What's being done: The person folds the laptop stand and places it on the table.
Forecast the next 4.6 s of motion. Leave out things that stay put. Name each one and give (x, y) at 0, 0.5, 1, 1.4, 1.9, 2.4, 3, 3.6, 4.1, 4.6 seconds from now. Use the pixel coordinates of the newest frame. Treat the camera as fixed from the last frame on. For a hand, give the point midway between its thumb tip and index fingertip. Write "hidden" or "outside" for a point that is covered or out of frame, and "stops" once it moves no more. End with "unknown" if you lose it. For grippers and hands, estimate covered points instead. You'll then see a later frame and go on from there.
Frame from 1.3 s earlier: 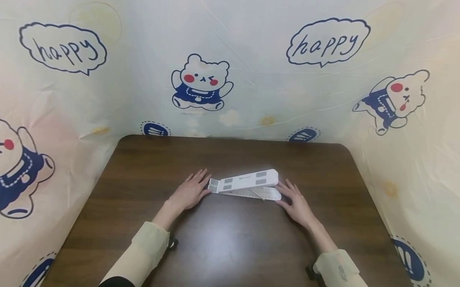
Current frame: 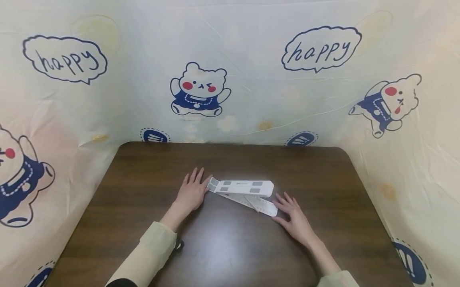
white folding laptop stand: (244, 193) (243, 195) (243, 197) (241, 200) (239, 201) stops
left hand: (203, 182) (205, 179) (207, 177) (207, 176) (205, 183) (211, 197) (216, 202) (219, 203) stops
right hand: (266, 210) (265, 218) (262, 224) (258, 229) (253, 228) (250, 228) (245, 231) (243, 231) stops

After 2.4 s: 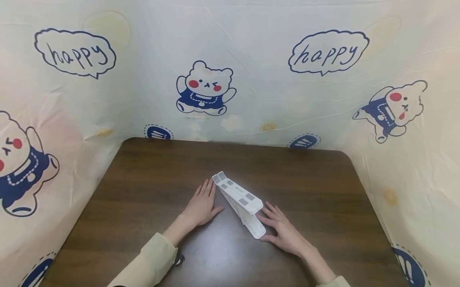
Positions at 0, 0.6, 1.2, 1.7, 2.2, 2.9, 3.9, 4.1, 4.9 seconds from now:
left hand: (213, 196) (217, 201) (220, 202) (222, 202) (223, 203) (224, 203) (225, 204) (225, 203) (225, 195)
right hand: (250, 228) (246, 230) (243, 231) (241, 230) (240, 231) (237, 231) (236, 231) (236, 231) (246, 207)

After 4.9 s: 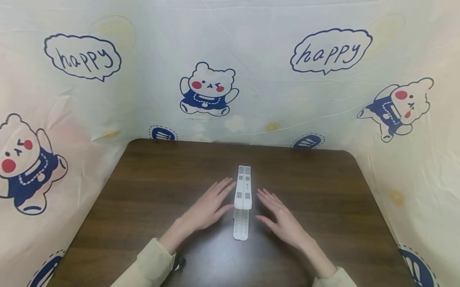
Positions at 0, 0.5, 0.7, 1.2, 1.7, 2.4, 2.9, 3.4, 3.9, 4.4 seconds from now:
left hand: (228, 195) (231, 199) (231, 200) (234, 195) (236, 187) (236, 179) (237, 173) (237, 172) (239, 166) (239, 163)
right hand: (249, 207) (242, 202) (241, 203) (243, 198) (245, 188) (246, 181) (247, 175) (247, 174) (248, 167) (248, 165)

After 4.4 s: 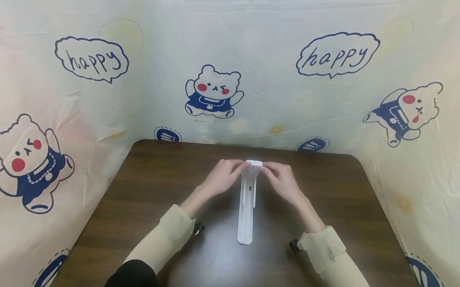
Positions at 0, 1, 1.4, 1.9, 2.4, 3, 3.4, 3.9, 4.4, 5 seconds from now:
left hand: (243, 165) (235, 198) (239, 204) (239, 197) (238, 190) (237, 182) (236, 179) (237, 177) (238, 170) (242, 171)
right hand: (253, 167) (252, 201) (246, 207) (244, 199) (245, 191) (247, 183) (247, 180) (250, 180) (252, 171) (250, 170)

